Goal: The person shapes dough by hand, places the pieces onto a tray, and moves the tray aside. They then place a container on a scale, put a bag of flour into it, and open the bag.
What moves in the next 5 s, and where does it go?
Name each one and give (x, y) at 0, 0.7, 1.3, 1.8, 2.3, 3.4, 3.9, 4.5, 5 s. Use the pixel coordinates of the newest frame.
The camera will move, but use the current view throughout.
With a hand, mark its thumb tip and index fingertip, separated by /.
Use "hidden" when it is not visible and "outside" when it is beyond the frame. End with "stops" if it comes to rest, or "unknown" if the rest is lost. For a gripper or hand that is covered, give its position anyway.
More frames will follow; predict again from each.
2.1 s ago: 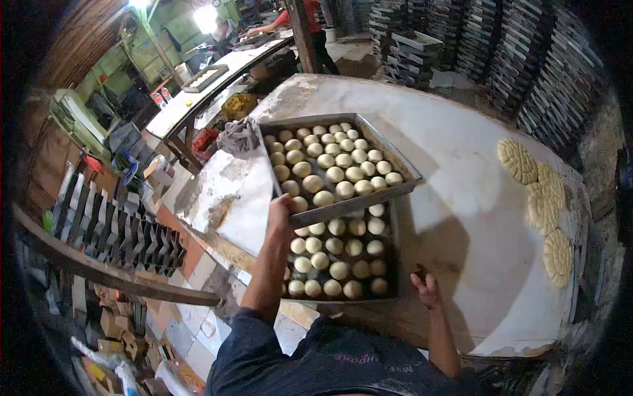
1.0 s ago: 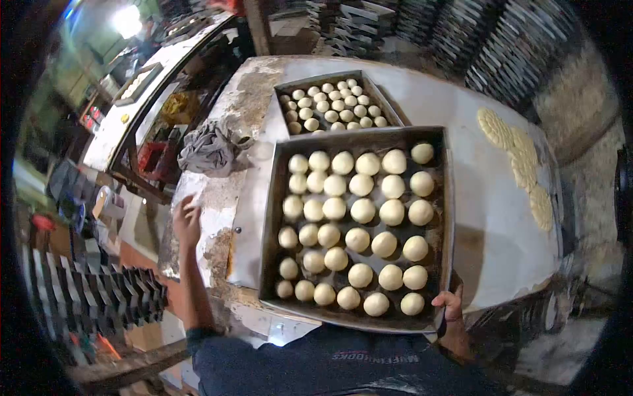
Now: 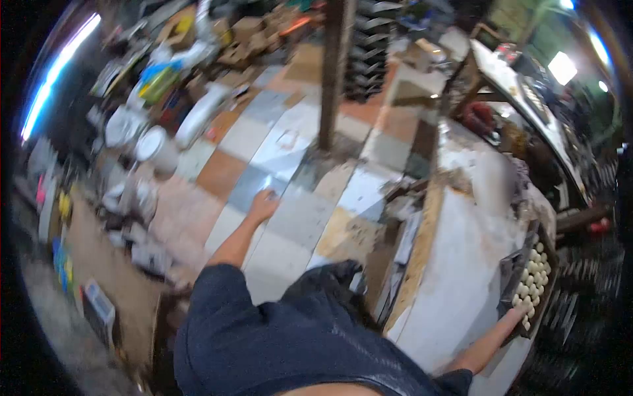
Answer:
gray plastic tub: hidden (92, 245) (124, 247) (114, 241) (104, 176) (77, 294) (108, 312) (152, 305) (149, 312)
left hand: (276, 199)/(272, 196) (188, 249)/(192, 251) (167, 283)/(175, 281) (167, 274)/(173, 276) (175, 229)/(176, 232) (146, 312)/(149, 313) (153, 300)/(159, 305) (170, 278)/(179, 283) (174, 285)/(185, 298)
right hand: (527, 299)/(524, 299) (124, 298)/(91, 246) (82, 174)/(84, 169) (64, 173)/(68, 167) (154, 155)/(148, 151) (108, 249)/(111, 252) (88, 290)/(90, 291) (85, 300)/(89, 306) (82, 243)/(83, 242)

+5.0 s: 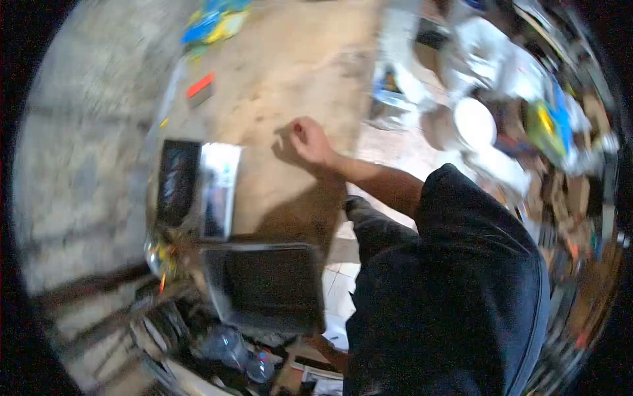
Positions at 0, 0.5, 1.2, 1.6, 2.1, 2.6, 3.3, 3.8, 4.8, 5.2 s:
small white plastic bag of flour: hidden (576, 118) (576, 118) (576, 118) (573, 116) (578, 118) (536, 151) (314, 199) (314, 175) (315, 178)
left hand: (317, 322)/(307, 323) (293, 302)/(276, 311) (422, 227)/(421, 231) (429, 195)/(429, 197) (473, 190)/(470, 192) (463, 243)/(459, 244) (447, 246)/(441, 246) (361, 183)/(331, 187) (314, 202)/(298, 199) (306, 190)/(292, 188)
right hand: (293, 133)/(294, 128) (483, 250)/(485, 252) (524, 206)/(521, 207) (565, 202)/(563, 202) (590, 123)/(586, 123) (593, 107)/(591, 108) (607, 140)/(603, 132) (330, 184)/(319, 187) (307, 181)/(298, 178) (306, 180)/(304, 177)

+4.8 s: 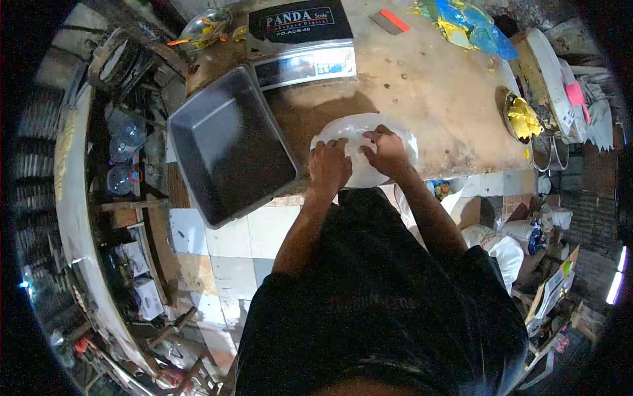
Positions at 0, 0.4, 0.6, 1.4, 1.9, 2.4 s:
left hand: (351, 156)/(347, 141) (365, 146)/(361, 133) (364, 146)/(360, 138) (362, 146)/(356, 139) (359, 148)/(352, 151) (357, 150)/(350, 152)
right hand: (367, 144)/(365, 135) (370, 143)/(371, 140) (371, 143)/(372, 142) (372, 150)/(370, 144) (371, 154)/(368, 150) (367, 145)/(365, 142)

